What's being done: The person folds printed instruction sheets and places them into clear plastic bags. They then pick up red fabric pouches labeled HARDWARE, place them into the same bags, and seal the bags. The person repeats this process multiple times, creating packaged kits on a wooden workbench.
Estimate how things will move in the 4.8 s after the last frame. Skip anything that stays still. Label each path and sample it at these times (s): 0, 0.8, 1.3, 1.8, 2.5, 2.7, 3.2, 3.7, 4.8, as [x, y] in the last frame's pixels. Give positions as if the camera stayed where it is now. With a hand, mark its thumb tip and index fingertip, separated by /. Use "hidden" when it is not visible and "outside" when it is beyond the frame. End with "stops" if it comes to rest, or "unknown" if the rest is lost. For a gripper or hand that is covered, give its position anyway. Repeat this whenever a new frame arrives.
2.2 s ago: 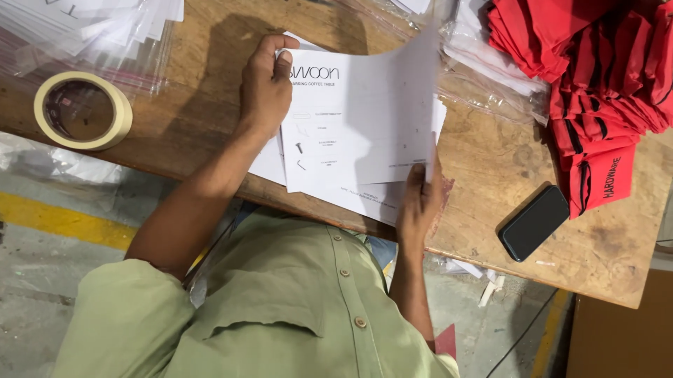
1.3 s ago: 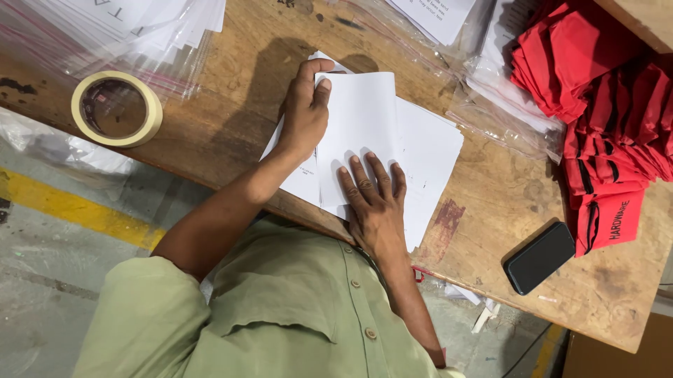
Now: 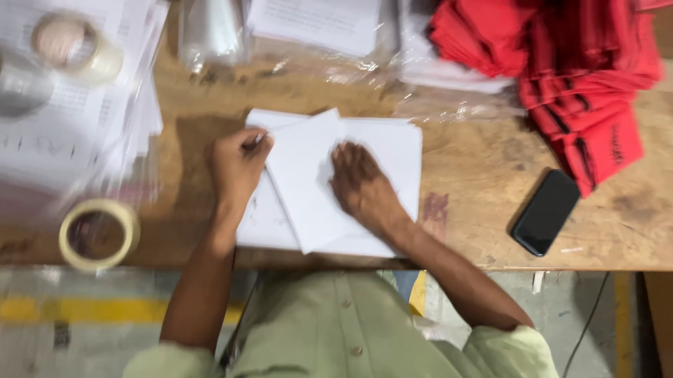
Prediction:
folded white instruction sheets: [313, 178] [319, 188] [305, 180] [331, 149] [306, 138] stops
left hand: [269, 140]/[262, 134] [274, 138]/[267, 129] [264, 122]/[259, 116] [321, 192]/[327, 175] [289, 199]/[296, 188] [285, 200]/[293, 191] [286, 201]/[291, 191] [274, 184]/[279, 164] [286, 183]/[294, 166]
right hand: [334, 179]/[338, 153] [313, 153]/[329, 117] [339, 159]/[351, 163] [353, 161]/[354, 151] [331, 173]/[310, 151] [330, 175]/[306, 153] [329, 176]/[304, 154] stops

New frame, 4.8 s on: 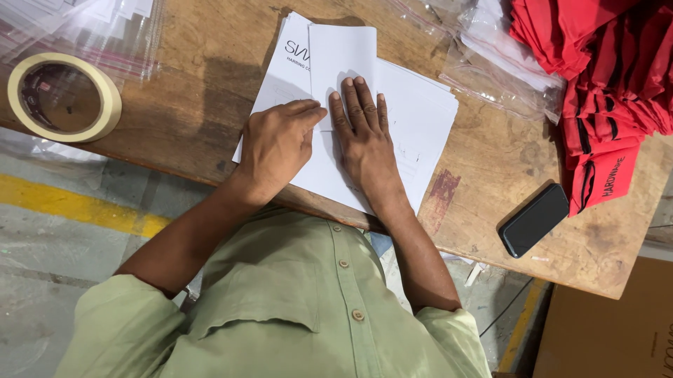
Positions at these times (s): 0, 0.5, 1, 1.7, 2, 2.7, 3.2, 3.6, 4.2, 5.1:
folded white instruction sheets: [343, 78] [337, 81] [345, 80] [352, 93] [360, 84] [356, 95] [354, 69] [279, 15] [366, 186] [400, 156]
red HARDWARE fabric pouch: [557, 21] [557, 21] [557, 21] [557, 21] [557, 21] [557, 21] outside [360, 77] [330, 92] [341, 98]
left hand: [307, 125]/[322, 108] [345, 119]/[351, 79] [338, 127]/[376, 109] [338, 58]/[369, 25] [338, 59]/[378, 28] [346, 69]/[357, 73] [323, 34]/[321, 33] [230, 6]/outside [360, 146]/[392, 144] [390, 158]/[404, 153]
right hand: [348, 131]/[334, 93] [339, 148]/[337, 104] [373, 164]/[374, 128] [370, 162]/[375, 122] [371, 156]/[381, 127] [378, 91]/[390, 84] [613, 2]/[616, 7] [388, 124]/[392, 110] [411, 191]/[485, 148] [404, 148]/[384, 147]

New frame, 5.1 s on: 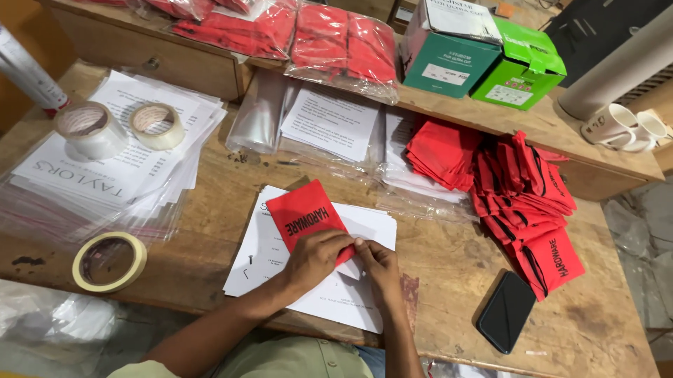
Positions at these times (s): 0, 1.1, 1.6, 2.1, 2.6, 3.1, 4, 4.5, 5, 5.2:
folded white instruction sheets: [360, 250] [379, 215] [374, 240] [354, 257] [347, 259] [343, 268] [351, 261] [342, 265] [334, 266] [334, 266]
red HARDWARE fabric pouch: [309, 220] [311, 225] [288, 217] [288, 219] [283, 222] [294, 214] [313, 217] [299, 215] stops
left hand: [345, 245]/[352, 238] [321, 253]/[319, 249] [319, 237]/[313, 238] [321, 239]/[314, 240] [320, 239]/[312, 238] [333, 229]/[333, 224] [331, 253]/[334, 241] [333, 241]/[337, 230] [331, 245]/[337, 235] [334, 250]/[341, 238]
right hand: [359, 242]/[348, 248] [367, 238]/[378, 226] [379, 269]/[386, 254] [360, 281]/[363, 265] [350, 272]/[353, 257] [347, 279]/[345, 265] [348, 264]/[348, 250] [352, 279]/[368, 253] [342, 279]/[355, 253] [340, 278]/[354, 254]

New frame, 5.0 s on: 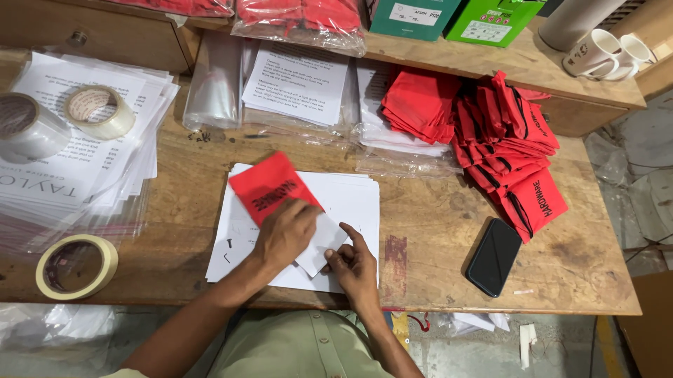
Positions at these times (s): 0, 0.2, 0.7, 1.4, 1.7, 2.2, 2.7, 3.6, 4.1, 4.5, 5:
red HARDWARE fabric pouch: [273, 194] [273, 197] [290, 202] [327, 206] [349, 192] [524, 192] [513, 190] stops
left hand: [312, 221]/[317, 209] [314, 228]/[320, 214] [314, 241]/[320, 225] [320, 248]/[336, 233] [318, 254]/[339, 240] [317, 251]/[325, 234] [317, 249]/[324, 236] [316, 257]/[321, 244] [317, 255]/[321, 244] [316, 256]/[320, 245] [315, 254]/[317, 232]
right hand: [328, 254]/[340, 225] [326, 254]/[338, 226] [332, 245]/[348, 221] [332, 239]/[342, 229] [364, 240]/[371, 207] [504, 207]/[539, 204] [427, 158]/[433, 146] [321, 128]/[323, 120] [322, 130]/[319, 113] [325, 117]/[322, 114] [335, 123]/[325, 121]

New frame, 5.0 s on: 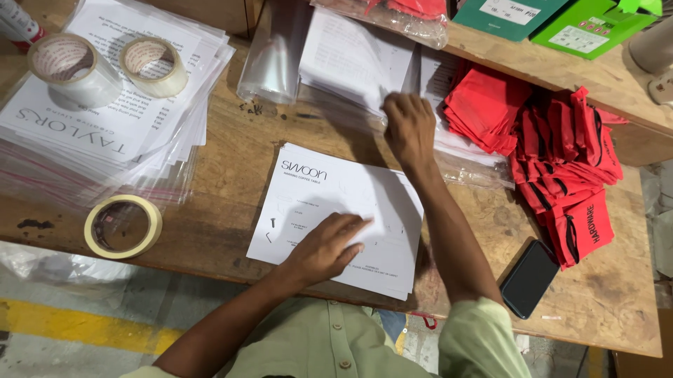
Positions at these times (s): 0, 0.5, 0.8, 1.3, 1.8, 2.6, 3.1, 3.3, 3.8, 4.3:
care instructions text sheet: [355, 63] [350, 150] [396, 180] [482, 207] [486, 213] [428, 242] [403, 213] hidden hidden hidden
Swoon coffee table assembly sheet: [339, 220] [339, 220] [339, 220] [339, 220] [338, 209] [360, 188] [359, 218] [381, 214] [387, 215] [393, 219]
left hand: [360, 248]/[365, 226] [351, 211]/[357, 204] [388, 258]/[404, 245] [447, 366]/[467, 357] [387, 284]/[394, 255] [386, 236]/[389, 234] [392, 291]/[404, 274] [396, 295]/[413, 262] [344, 204]/[335, 170] [343, 188]/[334, 173]
right hand: [396, 109]/[386, 106] [432, 212]/[448, 196] [408, 225]/[412, 214] [471, 241]/[473, 234] [471, 244]/[471, 241] [424, 253]/[421, 246] [444, 236]/[430, 229] [424, 246]/[422, 239] [457, 240]/[461, 227] [456, 238]/[480, 202]

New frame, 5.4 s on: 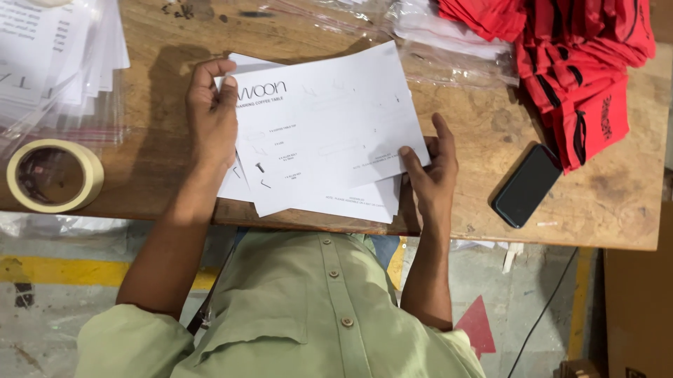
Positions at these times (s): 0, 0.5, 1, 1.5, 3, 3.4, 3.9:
Swoon coffee table assembly sheet: [326, 128] [327, 133] [334, 128] [329, 123] [291, 135] stops
left hand: [235, 77]/[236, 70] [241, 84]/[238, 76] [242, 83]/[245, 77] [243, 86]/[246, 80] [238, 90]/[238, 82] stops
right hand: [403, 151]/[432, 120] [401, 148]/[440, 125] [376, 152]/[384, 134] [374, 152]/[379, 137] [317, 209]/[300, 163] [314, 211]/[296, 163] [314, 217]/[294, 161]

